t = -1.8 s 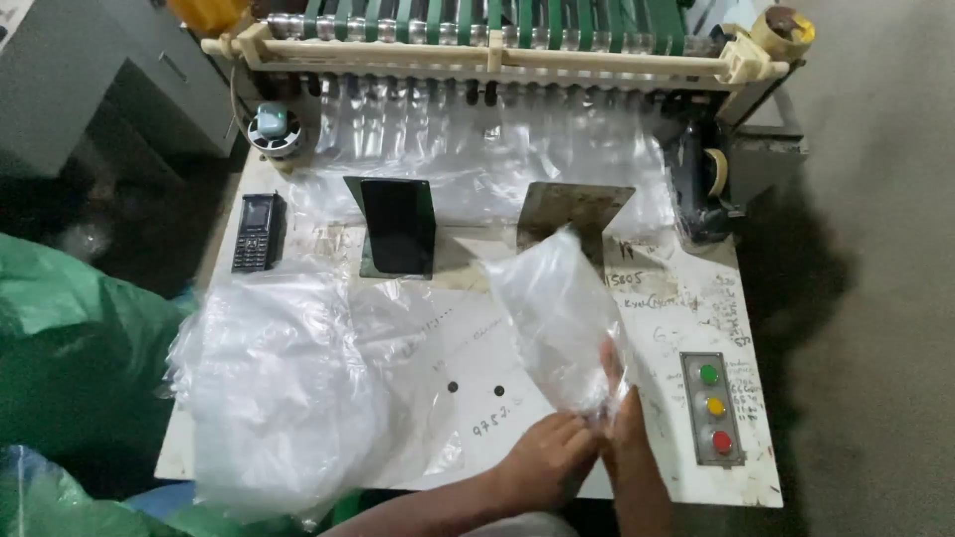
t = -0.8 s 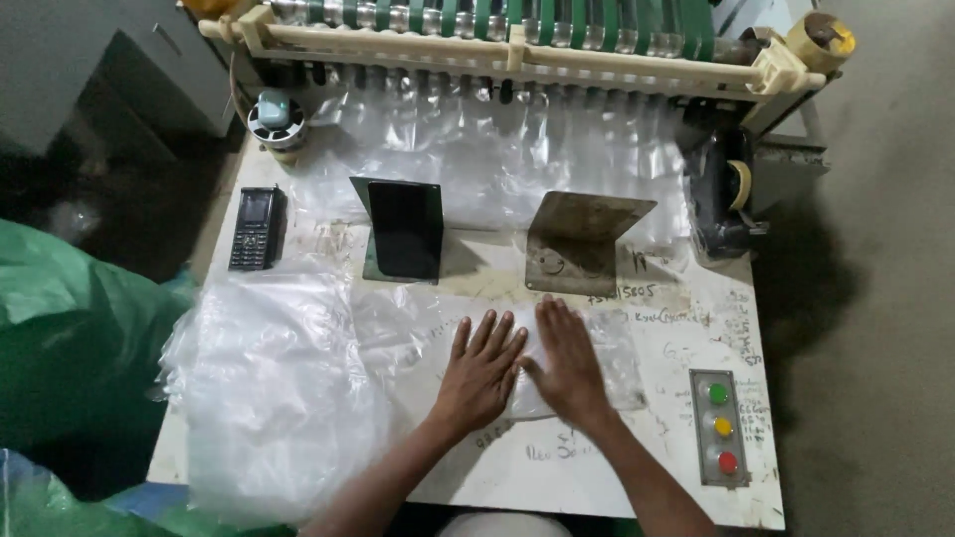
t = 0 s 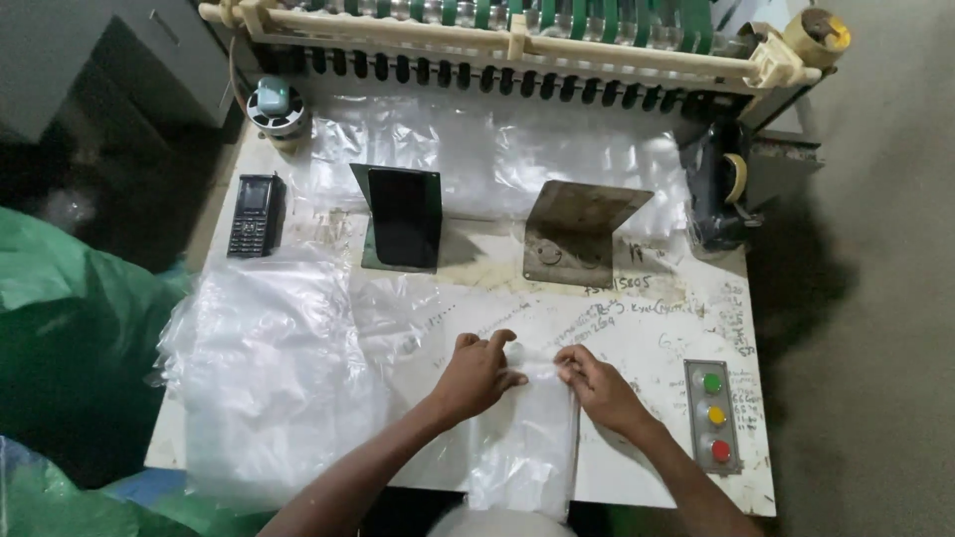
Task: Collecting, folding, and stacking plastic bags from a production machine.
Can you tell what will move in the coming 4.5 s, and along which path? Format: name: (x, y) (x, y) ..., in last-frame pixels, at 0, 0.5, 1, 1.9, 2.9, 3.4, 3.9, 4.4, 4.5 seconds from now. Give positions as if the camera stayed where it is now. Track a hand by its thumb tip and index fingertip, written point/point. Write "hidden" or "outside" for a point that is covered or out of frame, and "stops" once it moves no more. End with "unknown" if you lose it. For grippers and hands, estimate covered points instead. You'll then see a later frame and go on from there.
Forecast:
folded packet of clear plastic bags: (525, 430) (524, 437) (573, 391) (576, 374) (543, 438) (524, 408) (495, 324) (508, 328) (514, 334)
left hand: (523, 379)/(514, 344) (524, 377)/(513, 377) (582, 443)/(566, 378) (539, 432)/(561, 387) (544, 397)/(526, 373) (519, 366)/(503, 378) (535, 360)/(528, 351) (546, 362)/(541, 375) (555, 366)/(552, 374)
right hand: (561, 370)/(557, 360) (543, 375)/(543, 382) (606, 356)/(577, 351) (510, 459)/(489, 404) (563, 384)/(566, 375) (662, 296)/(657, 294) (756, 212)/(752, 236) (558, 349)/(582, 370) (563, 358)/(574, 349)

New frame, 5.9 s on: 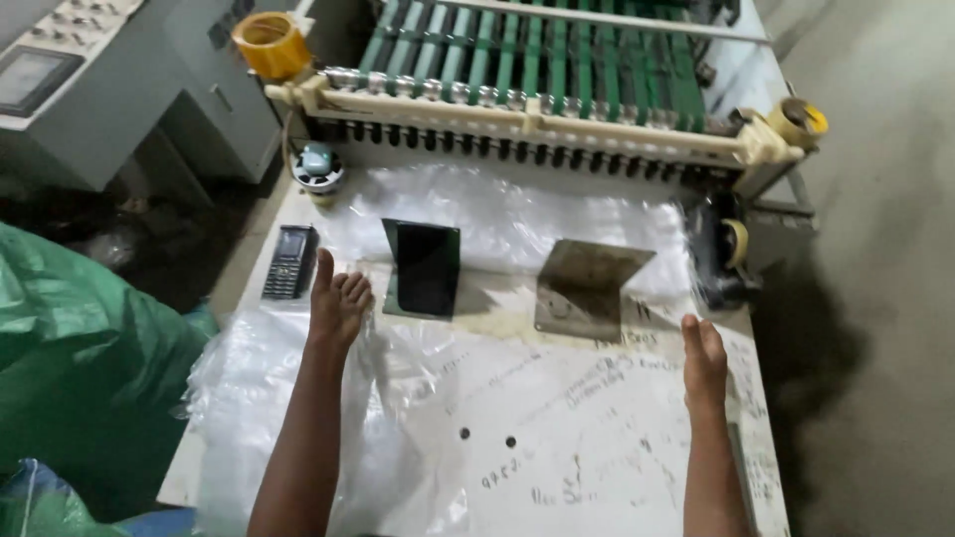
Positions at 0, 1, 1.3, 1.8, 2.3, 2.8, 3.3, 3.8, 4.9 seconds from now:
stack of clear plastic bags: (425, 209) (318, 184) (460, 341) (524, 452) (534, 431) (531, 402) (547, 431) (631, 437) (554, 429)
stack of clear plastic bags: (604, 227) (690, 305) (674, 376) stops
single clear plastic bag: hidden hidden hidden hidden hidden hidden (291, 410) (483, 424) (521, 468)
left hand: (322, 254)/(347, 270) (330, 230)/(303, 237) (432, 383)/(432, 363) (501, 399)/(492, 399) (502, 444)/(507, 427) (502, 357)/(494, 337) (541, 435)/(534, 417) (517, 449)/(521, 453) (503, 421)/(517, 414)
right hand: (691, 319)/(688, 327) (687, 372)/(691, 332) (610, 477)/(620, 393) (575, 403)/(559, 412) (560, 464)/(542, 447) (526, 461)/(520, 401) (559, 475)/(562, 447) (633, 452)/(660, 431) (579, 471)/(580, 441)

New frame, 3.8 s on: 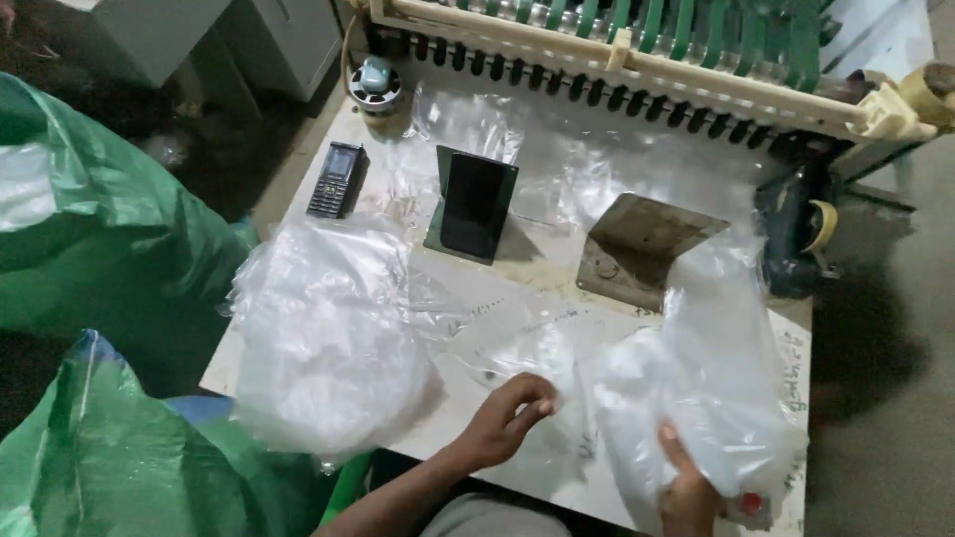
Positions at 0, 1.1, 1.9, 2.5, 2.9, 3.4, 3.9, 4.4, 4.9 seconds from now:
stack of clear plastic bags: (664, 410) (585, 389) (586, 368) (584, 348) (546, 354) (556, 341) (552, 335) stops
stack of clear plastic bags: (728, 336) (728, 336) (728, 336) (728, 336) (728, 336) (728, 336) (737, 368) (735, 344) (610, 483)
single clear plastic bag: (522, 373) (550, 421) (585, 375) (592, 357) (556, 357) (571, 343) (571, 340) stops
left hand: (549, 403)/(550, 407) (535, 373)/(550, 369) (602, 426)/(599, 428) (611, 484)/(629, 477) (544, 357)/(538, 303) (513, 329)/(509, 290) (515, 330)/(513, 298) (632, 408)/(578, 302) (551, 493)/(562, 501)
right hand: (664, 425)/(695, 409) (602, 433)/(607, 405) (609, 400)/(613, 386) (618, 341)/(614, 329) (588, 381)/(586, 330) (463, 338)/(487, 284) (777, 331)/(784, 316) (718, 399)/(728, 379) outside/(626, 472)

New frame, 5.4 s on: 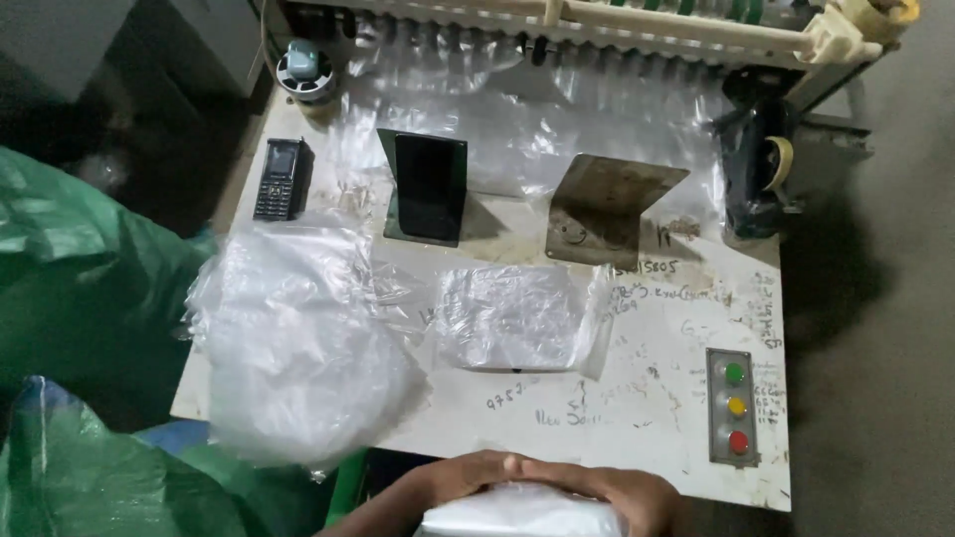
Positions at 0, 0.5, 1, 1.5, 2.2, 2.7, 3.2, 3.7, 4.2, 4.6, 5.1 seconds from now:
stack of clear plastic bags: (510, 318) (510, 318) (534, 339) (518, 342) (529, 388) (656, 390) (622, 400) (560, 375) (611, 372) (572, 342) (540, 356)
stack of clear plastic bags: (519, 510) (519, 347) (525, 317) (516, 323) (533, 368) (658, 380) (625, 393) (564, 368) (615, 364) (575, 335) (540, 353)
single clear plastic bag: (525, 318) (525, 318) (553, 337) (529, 344) hidden hidden hidden hidden hidden hidden hidden
single clear plastic bag: hidden hidden hidden (301, 335) (292, 343) (512, 348) (534, 365) (519, 372) (564, 360) (547, 328) (546, 356)
left hand: (513, 450)/(547, 469) (484, 354)/(476, 335) (453, 342)/(441, 294) (493, 315)/(462, 278) (314, 374)/(300, 382) (518, 339)/(516, 349) (529, 337)/(538, 336) (526, 341)/(519, 343) (546, 351)/(567, 329) (602, 375)/(603, 372) (627, 448)/(628, 432)
right hand: (546, 478)/(511, 458) (552, 363)/(549, 337) (442, 333)/(443, 288) (562, 292)/(555, 302) (577, 392)/(552, 362) (668, 395)/(685, 375) (642, 441)/(640, 402) (592, 398)/(589, 384) (604, 380)/(606, 352) (595, 365)/(605, 353) (597, 334)/(585, 332)

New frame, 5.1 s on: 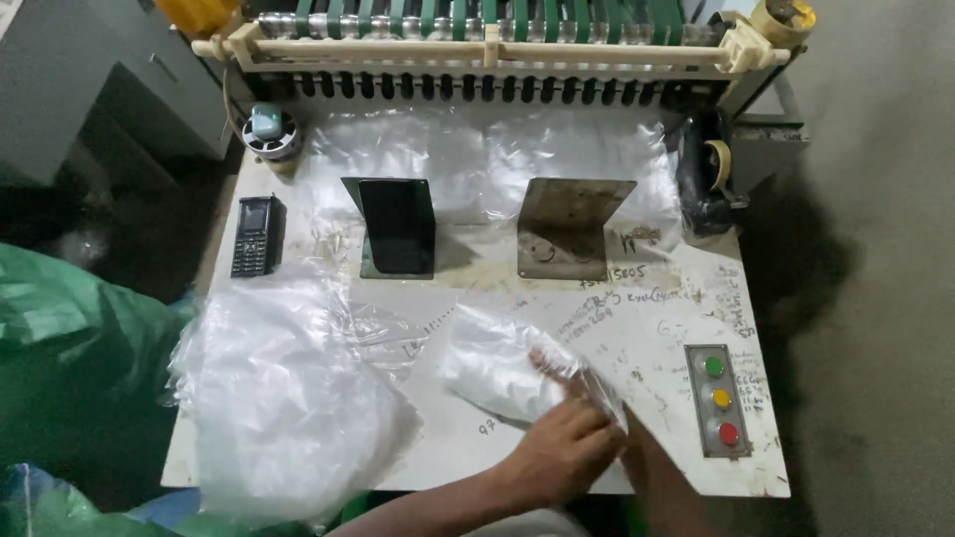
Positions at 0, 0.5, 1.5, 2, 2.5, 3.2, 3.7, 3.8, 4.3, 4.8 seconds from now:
stack of clear plastic bags: (522, 370) (530, 348) (533, 426) (527, 438) (484, 338) (500, 346) (546, 399) (539, 395) (536, 417) outside
stack of clear plastic bags: (522, 367) (530, 348) (533, 426) (527, 438) (484, 338) (500, 346) (546, 399) (539, 395) (536, 417) outside
single clear plastic bag: (530, 370) (548, 348) (532, 425) (527, 438) (484, 336) (500, 345) (546, 399) (539, 395) (537, 417) outside
left hand: (615, 448)/(613, 433) (509, 356)/(512, 318) (522, 378)/(510, 349) (524, 393)/(508, 401) (508, 369)/(504, 354) (545, 377)/(551, 378) (535, 358)/(532, 343) (523, 340)/(519, 348) (537, 387)/(519, 377) (589, 405)/(581, 405)
right hand: (578, 342)/(567, 342) (445, 358)/(455, 308) (553, 365)/(552, 356) (557, 391)/(551, 393) (743, 171)/(719, 192) (597, 326)/(600, 336) (542, 367)/(555, 343) (529, 361)/(551, 322) (563, 425)/(570, 386) outside

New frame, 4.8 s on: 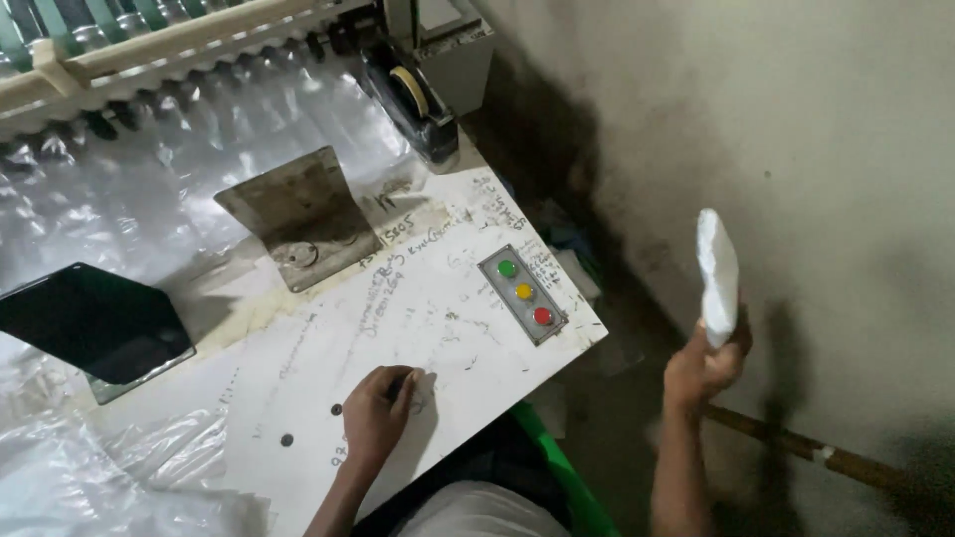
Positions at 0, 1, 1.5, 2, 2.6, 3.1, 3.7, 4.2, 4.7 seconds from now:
stack of clear plastic bags: (75, 239) (75, 239) (75, 239) (75, 239) (27, 266) outside (355, 409) (339, 403) (310, 387)
stack of clear plastic bags: (291, 134) (291, 134) (291, 134) (291, 134) (299, 151) (425, 235) (419, 257) stops
left hand: (416, 375)/(414, 377) (84, 395)/(93, 384) outside/(11, 351) outside (8, 273)/outside (96, 445)/(83, 429) (268, 396)/(297, 386) (305, 442)/(307, 423) (254, 402)/(254, 383)
right hand: (698, 320)/(716, 319) (383, 277)/(383, 266) (391, 145)/(410, 153) (367, 110)/(389, 128) (344, 157)/(365, 139) (484, 305)/(433, 270) (368, 325)/(355, 345) (397, 409)/(378, 387) (346, 404)/(290, 394)

